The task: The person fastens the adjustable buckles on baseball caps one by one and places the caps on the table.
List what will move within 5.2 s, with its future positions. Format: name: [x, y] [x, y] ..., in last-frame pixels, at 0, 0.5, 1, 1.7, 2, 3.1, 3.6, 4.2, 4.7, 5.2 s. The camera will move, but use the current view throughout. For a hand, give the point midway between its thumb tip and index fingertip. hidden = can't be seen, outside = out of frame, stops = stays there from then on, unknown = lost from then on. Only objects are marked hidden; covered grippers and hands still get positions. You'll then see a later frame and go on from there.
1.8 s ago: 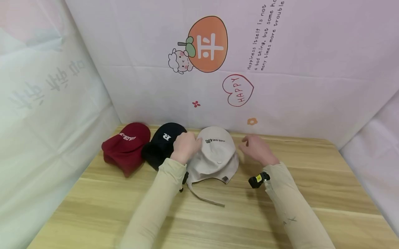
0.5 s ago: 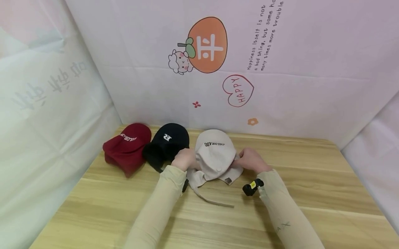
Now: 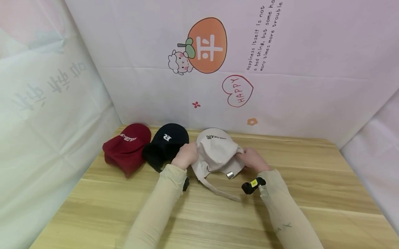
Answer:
beige baseball cap: [217, 152] [220, 147] [220, 139] [224, 134] [224, 132] [230, 125] [230, 123] [229, 119] stops
left hand: [200, 151] [201, 140] [204, 133] [207, 144] [209, 143] [213, 126] [214, 123] [216, 127] stops
right hand: [241, 157] [239, 150] [239, 142] [243, 128] [246, 128] [247, 134] [248, 135] [249, 133] [244, 139] [245, 142]

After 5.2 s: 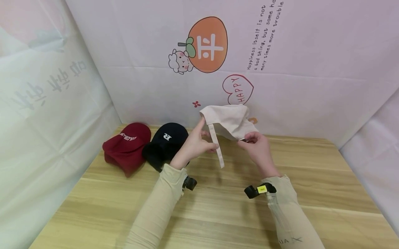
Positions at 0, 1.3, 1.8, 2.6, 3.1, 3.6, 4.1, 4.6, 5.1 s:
beige baseball cap: [229, 120] [228, 115] [229, 122] [228, 121] [225, 123] [222, 120] stops
left hand: [218, 128] [221, 129] [220, 131] [221, 128] [220, 133] [217, 126] [217, 126] [219, 129] [227, 135]
right hand: [246, 141] [245, 130] [239, 138] [234, 141] [233, 141] [236, 137] stops

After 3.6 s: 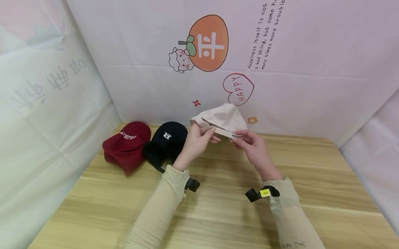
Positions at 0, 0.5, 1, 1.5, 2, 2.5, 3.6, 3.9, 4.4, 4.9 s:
left hand: [218, 125] [217, 125] [220, 128] [228, 135] [227, 135] [229, 135] stops

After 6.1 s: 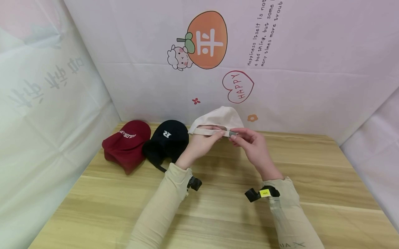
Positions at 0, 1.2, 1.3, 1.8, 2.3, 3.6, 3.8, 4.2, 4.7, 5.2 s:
left hand: [229, 133] [231, 133] [231, 133] [229, 133] [214, 119] [212, 120] [212, 120] [213, 121] [214, 121] [217, 122]
right hand: [236, 134] [238, 135] [238, 135] [239, 135] [244, 133] [251, 133] [251, 133] [252, 132] [245, 133] [238, 137]

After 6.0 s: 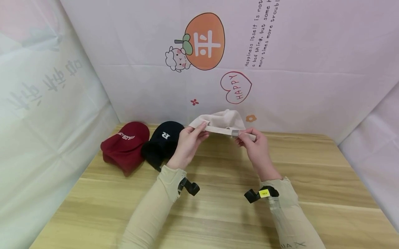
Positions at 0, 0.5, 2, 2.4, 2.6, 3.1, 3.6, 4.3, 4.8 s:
right hand: [243, 134] [244, 134] [237, 139] [239, 138] [239, 138] [238, 138] [243, 139] [224, 149] [223, 139]

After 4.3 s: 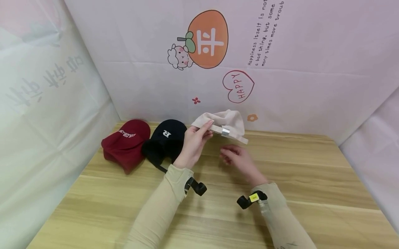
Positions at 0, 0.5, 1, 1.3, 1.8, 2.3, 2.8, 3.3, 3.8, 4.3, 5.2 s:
beige baseball cap: [222, 124] [223, 123] [224, 122] [224, 121] [224, 121] [227, 123] [230, 125] [229, 128] [227, 131] [226, 127] [239, 132]
left hand: [215, 122] [218, 124] [216, 124] [214, 124] [215, 124] [217, 125] [213, 119] [209, 119] [207, 117] [203, 113] [221, 129]
right hand: [226, 148] [225, 138] [234, 132] [235, 131] [237, 131] [239, 130] [242, 131] [246, 135] [251, 125] [257, 127] [267, 129]

